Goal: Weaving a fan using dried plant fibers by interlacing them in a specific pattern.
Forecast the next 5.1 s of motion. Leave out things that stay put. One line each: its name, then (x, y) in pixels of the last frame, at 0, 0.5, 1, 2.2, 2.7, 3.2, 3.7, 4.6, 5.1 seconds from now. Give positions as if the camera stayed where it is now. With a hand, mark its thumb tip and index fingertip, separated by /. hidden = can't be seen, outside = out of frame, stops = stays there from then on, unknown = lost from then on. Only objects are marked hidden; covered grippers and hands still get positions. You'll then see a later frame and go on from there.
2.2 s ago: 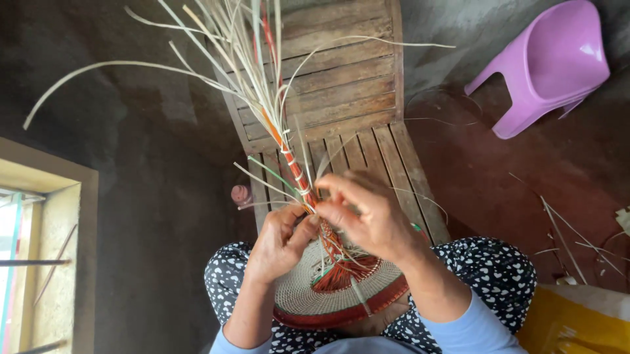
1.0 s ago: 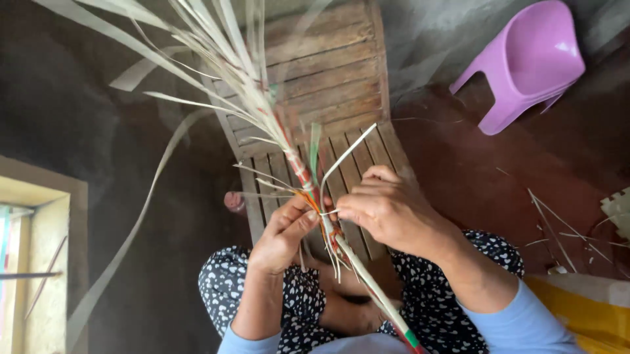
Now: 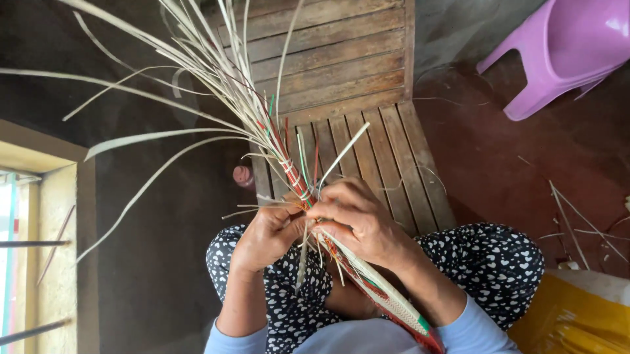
woven fiber fan with red border: (315, 216) (318, 219) (307, 203) (317, 210) (319, 211) (313, 207) (313, 206) (315, 211) (319, 209)
left hand: (317, 223)/(315, 227) (318, 222)/(319, 221) (300, 190)/(311, 184) (315, 201)/(319, 201) (317, 197)/(318, 202) (314, 203)/(307, 218) (311, 199)/(301, 214) (312, 199)/(312, 210) (315, 198)/(313, 213)
right hand: (315, 229)/(303, 212) (323, 213)/(311, 214) (320, 192)/(307, 171) (320, 218)/(306, 193) (318, 209)/(307, 207) (300, 201)/(295, 189) (305, 201)/(296, 182) (305, 205)/(298, 201) (310, 201)/(305, 194)

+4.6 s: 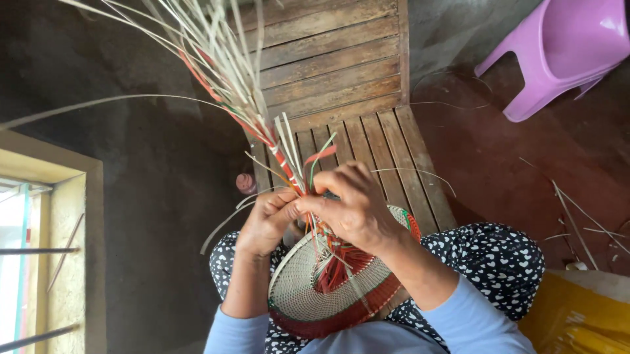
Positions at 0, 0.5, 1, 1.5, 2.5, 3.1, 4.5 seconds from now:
woven fiber fan with red border: (312, 213) (317, 212) (322, 212) (344, 214) (345, 207) (352, 202) (325, 201)
left hand: (309, 202)/(310, 213) (313, 202)/(311, 216) (322, 198)/(320, 211) (343, 211)/(356, 200) (348, 201)/(353, 195) (358, 198)/(361, 201) (319, 202)/(332, 185)
right hand: (302, 208)/(295, 204) (307, 204)/(301, 197) (347, 215)/(333, 215) (369, 210)/(368, 210) (346, 206)/(340, 208) (345, 196)/(339, 191) (350, 183)/(348, 182)

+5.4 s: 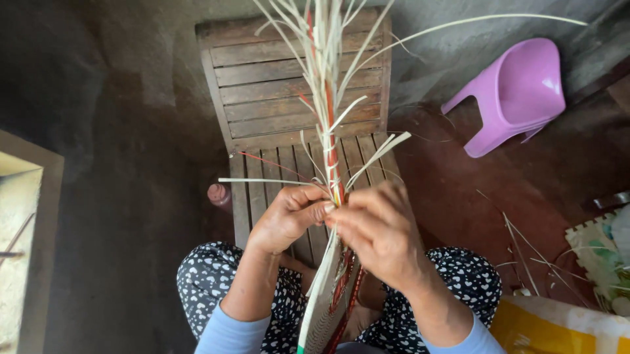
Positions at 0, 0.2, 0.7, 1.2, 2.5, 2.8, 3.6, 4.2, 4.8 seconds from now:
woven fiber fan with red border: (338, 211) (339, 214) (333, 221) (334, 219) (322, 221) (318, 219) (333, 222) stops
left hand: (338, 206)/(339, 213) (332, 208)/(337, 212) (333, 212)/(339, 214) (336, 218)/(343, 209) (320, 210)/(318, 225) (317, 210)/(318, 223) (337, 217)/(335, 228) (341, 215)/(340, 221) (322, 213)/(339, 197)
right hand: (338, 221)/(327, 214) (335, 251)/(334, 250) (333, 233)/(331, 215) (334, 200)/(327, 201) (320, 215)/(308, 211) (322, 213)/(323, 205) (348, 205)/(341, 199) (341, 236)/(333, 235) (366, 213)/(351, 189)

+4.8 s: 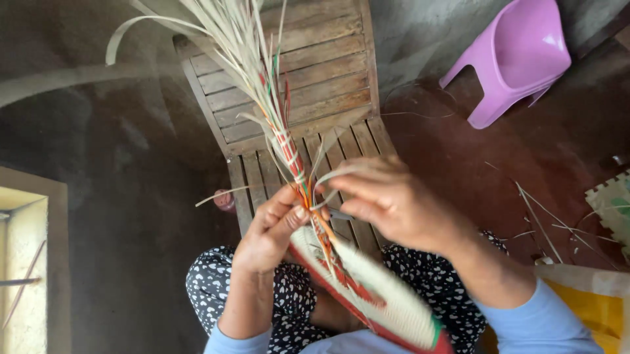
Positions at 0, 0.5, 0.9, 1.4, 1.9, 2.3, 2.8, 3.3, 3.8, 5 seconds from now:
woven fiber fan with red border: (314, 216) (314, 231) (306, 229) (307, 230) (308, 232) (303, 231) (301, 230) (296, 221) (282, 215) (316, 223)
left hand: (307, 208)/(323, 190) (312, 234)/(323, 214) (301, 223)/(307, 221) (301, 223)/(303, 237) (307, 226)/(307, 236) (299, 224)/(305, 222) (300, 221)/(292, 237) (300, 211)/(298, 217) (276, 212)/(277, 192) (321, 214)/(323, 213)
right hand: (345, 204)/(327, 181) (311, 195)/(309, 196) (317, 233)/(297, 210) (309, 239)/(298, 236) (311, 230)/(301, 227) (302, 223)/(300, 222) (315, 224)/(298, 226) (281, 207)/(279, 206) (311, 223)/(286, 222) (312, 229)/(306, 219)

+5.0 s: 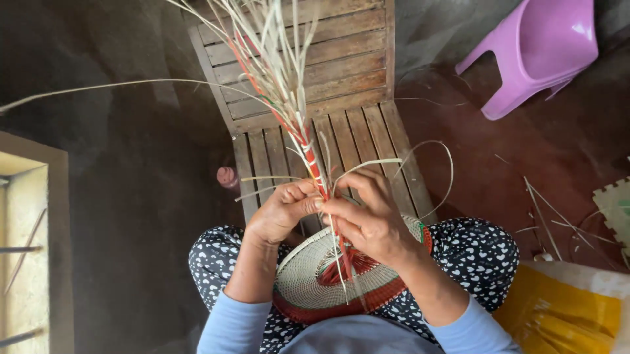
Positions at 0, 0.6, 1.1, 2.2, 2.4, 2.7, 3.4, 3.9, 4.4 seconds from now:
woven fiber fan with red border: (329, 209) (333, 207) (335, 207) (334, 203) (342, 200) (338, 196) (326, 207) (319, 207) (319, 212)
left hand: (334, 201)/(336, 199) (340, 200)/(333, 210) (336, 198)/(333, 210) (332, 199)/(336, 202) (342, 204)/(342, 199) (330, 192)/(345, 187) (329, 209)/(335, 203) (327, 209)/(330, 210) (320, 209)/(325, 201)
right hand: (325, 216)/(319, 206) (329, 203)/(326, 189) (344, 215)/(338, 212) (348, 211)/(338, 204) (335, 190)/(333, 189) (385, 172)/(380, 141) (337, 183)/(332, 170) (322, 219)/(309, 202) (339, 231)/(321, 227)

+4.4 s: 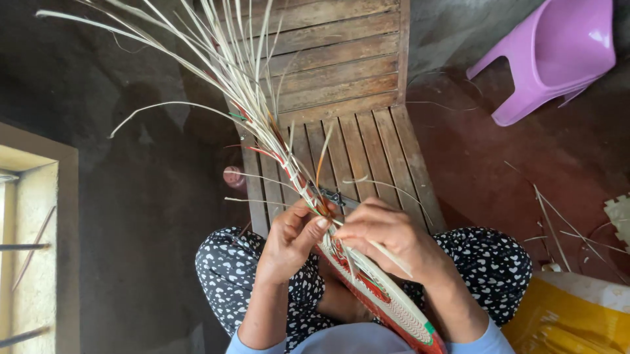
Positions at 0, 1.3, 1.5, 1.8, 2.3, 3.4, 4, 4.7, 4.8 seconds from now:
woven fiber fan with red border: (328, 219) (321, 211) (319, 210) (319, 210) (318, 210) (333, 213) (340, 218) (339, 227) (338, 227)
left hand: (328, 216)/(334, 208) (322, 207)/(326, 192) (320, 206)/(326, 194) (313, 202)/(320, 189) (316, 201)/(321, 207) (335, 213)/(335, 217) (340, 206)/(348, 202) (331, 221)/(344, 204) (332, 225)/(345, 206)
right hand: (348, 240)/(330, 235) (330, 219)/(316, 191) (318, 222)/(303, 211) (322, 218)/(308, 214) (338, 219)/(327, 182) (328, 197)/(324, 193) (369, 232)/(354, 234) (358, 218)/(353, 211) (356, 203)/(354, 204)

